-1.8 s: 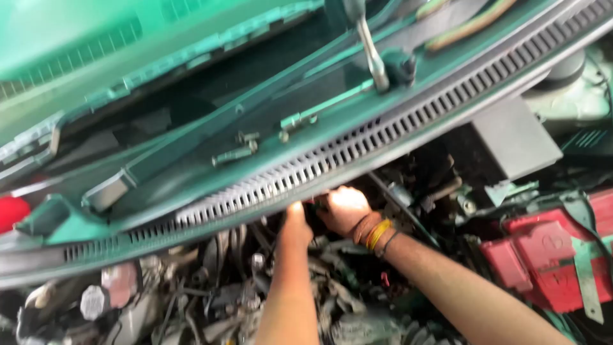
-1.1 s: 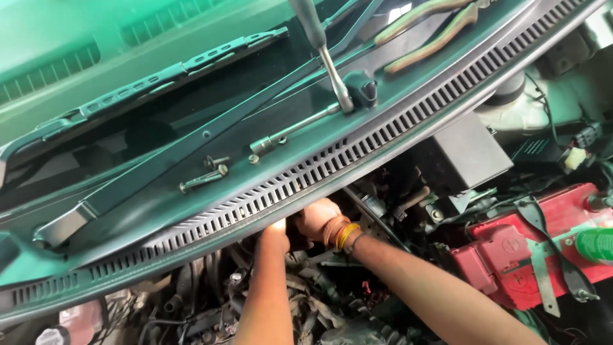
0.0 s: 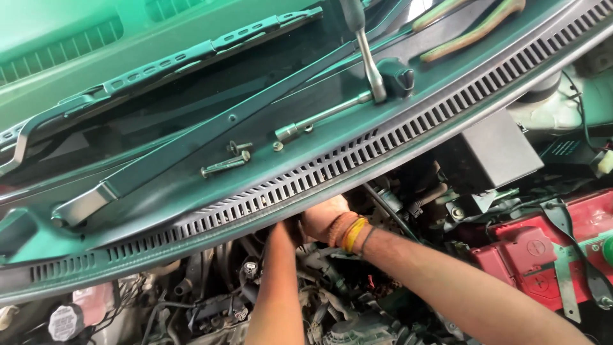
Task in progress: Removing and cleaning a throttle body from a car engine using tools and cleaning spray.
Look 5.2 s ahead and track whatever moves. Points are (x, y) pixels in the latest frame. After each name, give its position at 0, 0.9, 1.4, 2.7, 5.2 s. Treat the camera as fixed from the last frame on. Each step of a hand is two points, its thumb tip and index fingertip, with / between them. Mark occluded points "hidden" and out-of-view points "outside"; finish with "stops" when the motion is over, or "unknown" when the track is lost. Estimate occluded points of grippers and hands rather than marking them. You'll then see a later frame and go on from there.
green-handled screwdriver: hidden hidden (361, 233) (428, 304) (491, 317)
small black rag: hidden hidden hidden (286, 206) outside
left hand: (289, 198)/(305, 205) (294, 193)/(285, 206) (296, 188)/(298, 207) (300, 209)/(295, 212) outside
right hand: (307, 221)/(307, 214) (319, 225)/(310, 214) (371, 244)/(373, 227) (492, 316)/(470, 304) outside/(599, 324)

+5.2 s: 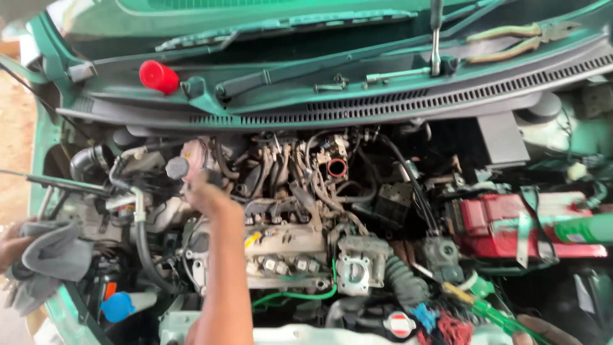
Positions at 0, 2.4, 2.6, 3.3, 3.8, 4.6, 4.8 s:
small black rag: (209, 179) (336, 324) (326, 298) (386, 160) (304, 138) (306, 89) (306, 89)
left hand: (210, 171)/(209, 171) (341, 344)/(341, 333) (343, 342)/(333, 317) (401, 188)/(393, 180) (307, 146)/(308, 135) (318, 65)/(282, 20) (315, 65)/(277, 9)
right hand: (571, 340)/(566, 326) outside (611, 341)/outside unknown

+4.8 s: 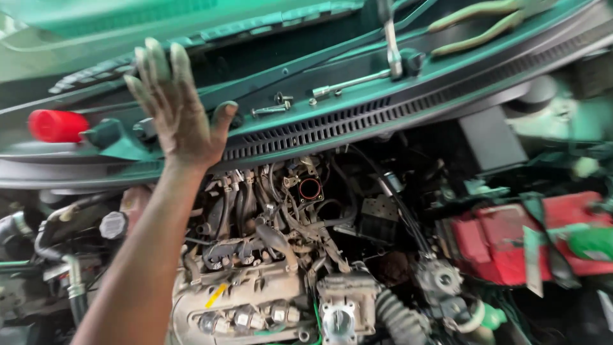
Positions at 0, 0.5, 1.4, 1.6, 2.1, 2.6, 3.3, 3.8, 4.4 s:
green-handled screwdriver: hidden hidden (333, 241) (355, 270) (302, 105) (231, 74) (233, 86) (239, 99) (239, 99)
left hand: (228, 109)/(171, 52) (238, 131)/(197, 89) (243, 117)/(197, 74) (236, 113)/(188, 67) (218, 108)/(161, 64) (199, 108)/(152, 68) (214, 119)/(171, 77) (216, 123)/(174, 83) (226, 120)/(186, 84)

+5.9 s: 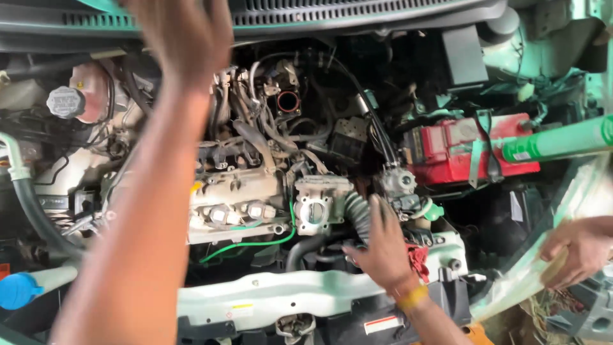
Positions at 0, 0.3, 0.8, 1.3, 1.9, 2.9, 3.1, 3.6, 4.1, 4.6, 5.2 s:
metal throttle body: (319, 204) (319, 204) (331, 209) (358, 130) (349, 116) (349, 116) (351, 121) (355, 119) (355, 118) (353, 122) (354, 124)
green spray can with red straw: (560, 141) (560, 141) (560, 141) (560, 141) (560, 141) (608, 140) (603, 164) (406, 193) (402, 185) (405, 192) (409, 183)
right hand: (346, 252)/(380, 199) (343, 236)/(360, 176) (344, 219)/(344, 178) (375, 150)/(366, 141) (375, 102)/(350, 112) outside (596, 179)/(608, 159) (374, 181)/(381, 131) (369, 172)/(372, 128) (375, 174)/(385, 129) (380, 160)/(396, 112)

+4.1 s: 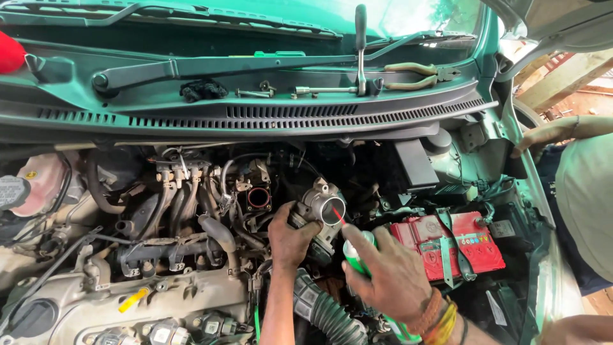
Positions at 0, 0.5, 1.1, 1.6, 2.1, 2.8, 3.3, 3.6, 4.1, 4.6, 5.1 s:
small black rag: (204, 91) (204, 91) (204, 91) (204, 91) (204, 91) (204, 91) (204, 91) (204, 91) (204, 91) (196, 99) (336, 228)
metal throttle body: (324, 217) (323, 220) (325, 222) (325, 224) (327, 226) (319, 225) (322, 223) (326, 232) (329, 228) (319, 238) (325, 226)
green spray can with red straw: (379, 284) (386, 292) (390, 281) (401, 292) (390, 297) (461, 295) (543, 233) (520, 241) stops
left hand: (320, 225)/(298, 203) (318, 225)/(306, 205) (317, 229)/(304, 207) (319, 231)/(302, 209) (319, 234)/(303, 212) (311, 236)/(297, 210) (313, 230)/(299, 206) (318, 236)/(302, 214) (321, 236)/(299, 212) (319, 234)/(300, 213) (319, 238)/(301, 217)
right hand: (347, 272)/(346, 227) (353, 273)/(359, 228) (357, 259)/(367, 213) (362, 270)/(369, 226) (357, 271)/(366, 227) (438, 288)/(474, 242) (530, 233)/(612, 215) (533, 250)/(585, 235) (345, 223)/(357, 194) (190, 95)/(215, 99) (348, 242)/(351, 231)

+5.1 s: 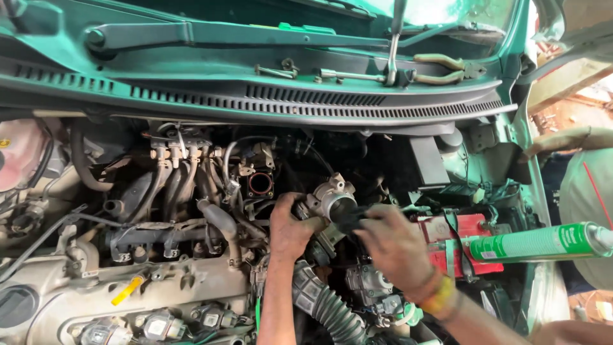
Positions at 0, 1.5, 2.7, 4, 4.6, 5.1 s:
small black rag: (349, 215) (348, 221) (345, 224) (340, 197) (343, 231) (335, 198)
metal throttle body: (330, 211) (333, 212) (335, 216) (328, 190) (329, 198) (327, 196)
left hand: (324, 223)/(306, 199) (322, 226)/(309, 202) (323, 227)/(311, 202) (315, 212)/(305, 194) stops
right hand: (361, 229)/(364, 219) (351, 235)/(348, 224) (353, 241)/(347, 229) (337, 196)/(344, 194) (339, 210)/(330, 212) (339, 233)/(327, 208)

